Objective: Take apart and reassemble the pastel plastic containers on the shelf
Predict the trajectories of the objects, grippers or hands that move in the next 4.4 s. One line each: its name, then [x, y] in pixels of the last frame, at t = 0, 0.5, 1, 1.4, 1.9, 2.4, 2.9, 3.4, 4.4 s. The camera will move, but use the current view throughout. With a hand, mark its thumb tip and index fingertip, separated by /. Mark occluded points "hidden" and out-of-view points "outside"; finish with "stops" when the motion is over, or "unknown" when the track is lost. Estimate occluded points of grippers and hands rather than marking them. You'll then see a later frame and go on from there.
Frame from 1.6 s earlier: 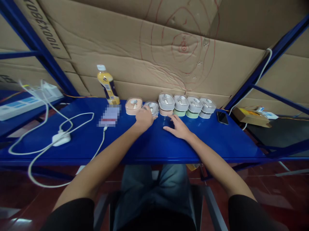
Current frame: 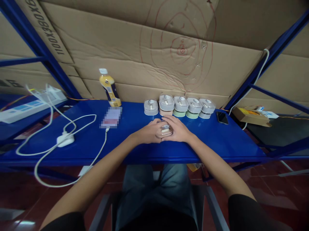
grey plastic container: [151, 107] [151, 107] [151, 107] [151, 107] [151, 107] [151, 107] [151, 107] [155, 112] [139, 112]
peach plastic container: [165, 131] [167, 129] [162, 121] [161, 121] [166, 129] [166, 127] [145, 99] [152, 102] [139, 101]
grey plastic container: [167, 103] [167, 103] [167, 103] [167, 103] [167, 103] [167, 103] [167, 103] [167, 103] [153, 102]
peach plastic container: [166, 113] [166, 113] [166, 113] [166, 113] [166, 113] [166, 113] [166, 113] [166, 113] [154, 112]
grey plastic container: [181, 103] [181, 103] [181, 103] [181, 103] [181, 103] [181, 103] [181, 103] [181, 104] [168, 103]
green plastic container: [180, 114] [180, 114] [180, 114] [180, 114] [180, 114] [180, 114] [180, 114] [180, 114] [167, 113]
grey plastic container: [195, 105] [195, 105] [195, 105] [195, 105] [195, 105] [195, 105] [195, 105] [195, 106] [182, 104]
green plastic container: [192, 115] [192, 115] [192, 115] [192, 115] [192, 115] [192, 115] [192, 115] [193, 116] [180, 114]
grey plastic container: [207, 106] [207, 106] [207, 106] [207, 106] [207, 106] [207, 106] [206, 105] [204, 104] [200, 102]
grey plastic container: [205, 116] [205, 116] [205, 116] [205, 116] [205, 116] [205, 116] [205, 116] [201, 114] [194, 111]
left hand: [162, 140]/[169, 126] [162, 138]/[165, 118] [161, 130]/[163, 126] [160, 130]/[160, 118] [166, 139]/[164, 115] [164, 138]/[165, 119] [150, 105]/[138, 98] [154, 99]/[147, 97] [137, 99]/[126, 95]
right hand: [162, 142]/[161, 118] [171, 125]/[173, 115] [181, 124]/[182, 114] [181, 124]/[182, 112] [167, 137]/[162, 119] [168, 134]/[166, 118] [212, 104]/[213, 103] unknown

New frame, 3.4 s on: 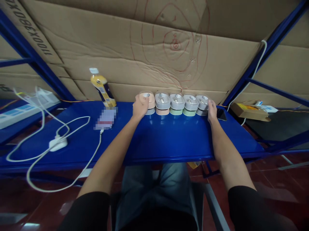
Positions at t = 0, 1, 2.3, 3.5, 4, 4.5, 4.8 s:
grey plastic container: [150, 111] [134, 112] stops
peach plastic container: [147, 101] [133, 101] stops
grey plastic container: [163, 101] [149, 100] stops
peach plastic container: [163, 112] [149, 112] stops
grey plastic container: [177, 101] [164, 101] stops
green plastic container: [176, 112] [164, 112] stops
grey plastic container: [191, 103] [179, 101] stops
green plastic container: [189, 113] [177, 112] stops
grey plastic container: [201, 101] [197, 98] [161, 126] [160, 126] [160, 126] [160, 127] [179, 128]
grey plastic container: [197, 111] [190, 108] stops
left hand: [149, 97]/[142, 96] [131, 98]/[120, 95] [162, 134]/[163, 126] [164, 138]/[159, 114] [164, 137]/[159, 114] [163, 138]/[159, 115] [161, 134]/[159, 116]

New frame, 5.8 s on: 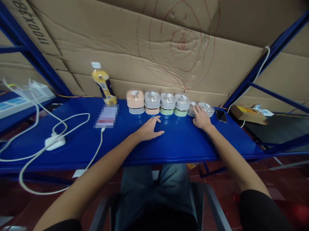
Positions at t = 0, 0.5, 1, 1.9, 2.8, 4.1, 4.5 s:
grey plastic container: [193, 109] [196, 122] [165, 126] [157, 119] [166, 128] [199, 110] [199, 110]
left hand: [164, 132]/[163, 119] [165, 134]/[162, 117] [164, 136]/[163, 114] [156, 125]/[155, 119] [165, 141]/[163, 114] [164, 131]/[164, 121] [164, 130]/[164, 121]
right hand: [195, 120]/[193, 107] [191, 125]/[200, 118] [165, 128]/[167, 115] [179, 127]/[181, 117] [164, 139]/[161, 121] [179, 107]/[187, 96] [180, 107]/[187, 97]

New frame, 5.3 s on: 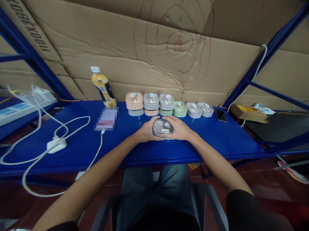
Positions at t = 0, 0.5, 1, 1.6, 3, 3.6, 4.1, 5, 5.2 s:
grey plastic container: [163, 128] [162, 123] [161, 123] [163, 130] [190, 105] [206, 104] stops
green plastic container: [180, 109] [180, 109] [180, 109] [180, 109] [180, 109] [180, 109] [176, 111] [157, 129] [160, 128]
left hand: [163, 139]/[162, 117] [160, 131]/[160, 126] [160, 132]/[158, 115] [163, 142]/[163, 117] [162, 133]/[161, 116] [164, 132]/[162, 120] [163, 132]/[163, 122] [162, 138]/[161, 116] [163, 136]/[164, 128]
right hand: [162, 136]/[162, 118] [178, 120]/[178, 115] [176, 126]/[175, 112] [162, 138]/[161, 120] [189, 115]/[198, 100] [205, 104]/[215, 97] [175, 122]/[178, 110] [165, 128]/[165, 116] [173, 121]/[174, 113]

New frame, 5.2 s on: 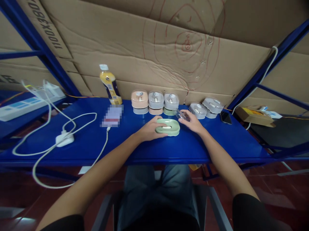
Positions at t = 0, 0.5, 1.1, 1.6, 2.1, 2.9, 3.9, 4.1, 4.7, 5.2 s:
grey plastic container: [171, 101] [171, 101] [171, 101] [171, 101] [171, 101] [171, 101] [166, 114] [166, 120] [166, 127] [156, 118]
green plastic container: [168, 127] [161, 120] [166, 128] [193, 105] [195, 102] [182, 108] [187, 108] stops
left hand: [167, 135]/[168, 127] [162, 125]/[160, 117] [168, 140]/[165, 114] [167, 130]/[163, 113] [165, 129]/[163, 115] [166, 130]/[164, 117] [155, 110]/[161, 113] [163, 123]/[162, 114] [164, 136]/[167, 123] [157, 124]/[155, 121]
right hand: [177, 120]/[178, 113] [178, 120]/[180, 111] [165, 139]/[162, 120] [188, 113]/[197, 100] [191, 105]/[201, 99] [176, 112]/[185, 100] [174, 117]/[173, 103] [172, 130]/[168, 112] [178, 124]/[177, 113] [184, 126]/[182, 115]

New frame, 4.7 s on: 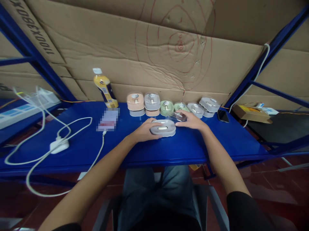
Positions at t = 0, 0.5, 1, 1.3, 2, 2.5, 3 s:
grey plastic container: [163, 128] [153, 119] [162, 127] [165, 127] [164, 128] [163, 127] [161, 128]
left hand: [161, 137]/[164, 124] [153, 125]/[152, 122] [162, 137]/[161, 116] [163, 139]/[162, 116] [161, 141]/[162, 118] [159, 139]/[159, 117] [158, 139]/[158, 118]
right hand: [174, 125]/[174, 113] [181, 126]/[179, 116] [171, 132]/[168, 114] [165, 137]/[161, 118] [164, 137]/[161, 119] [165, 140]/[161, 117] [163, 142]/[159, 119]

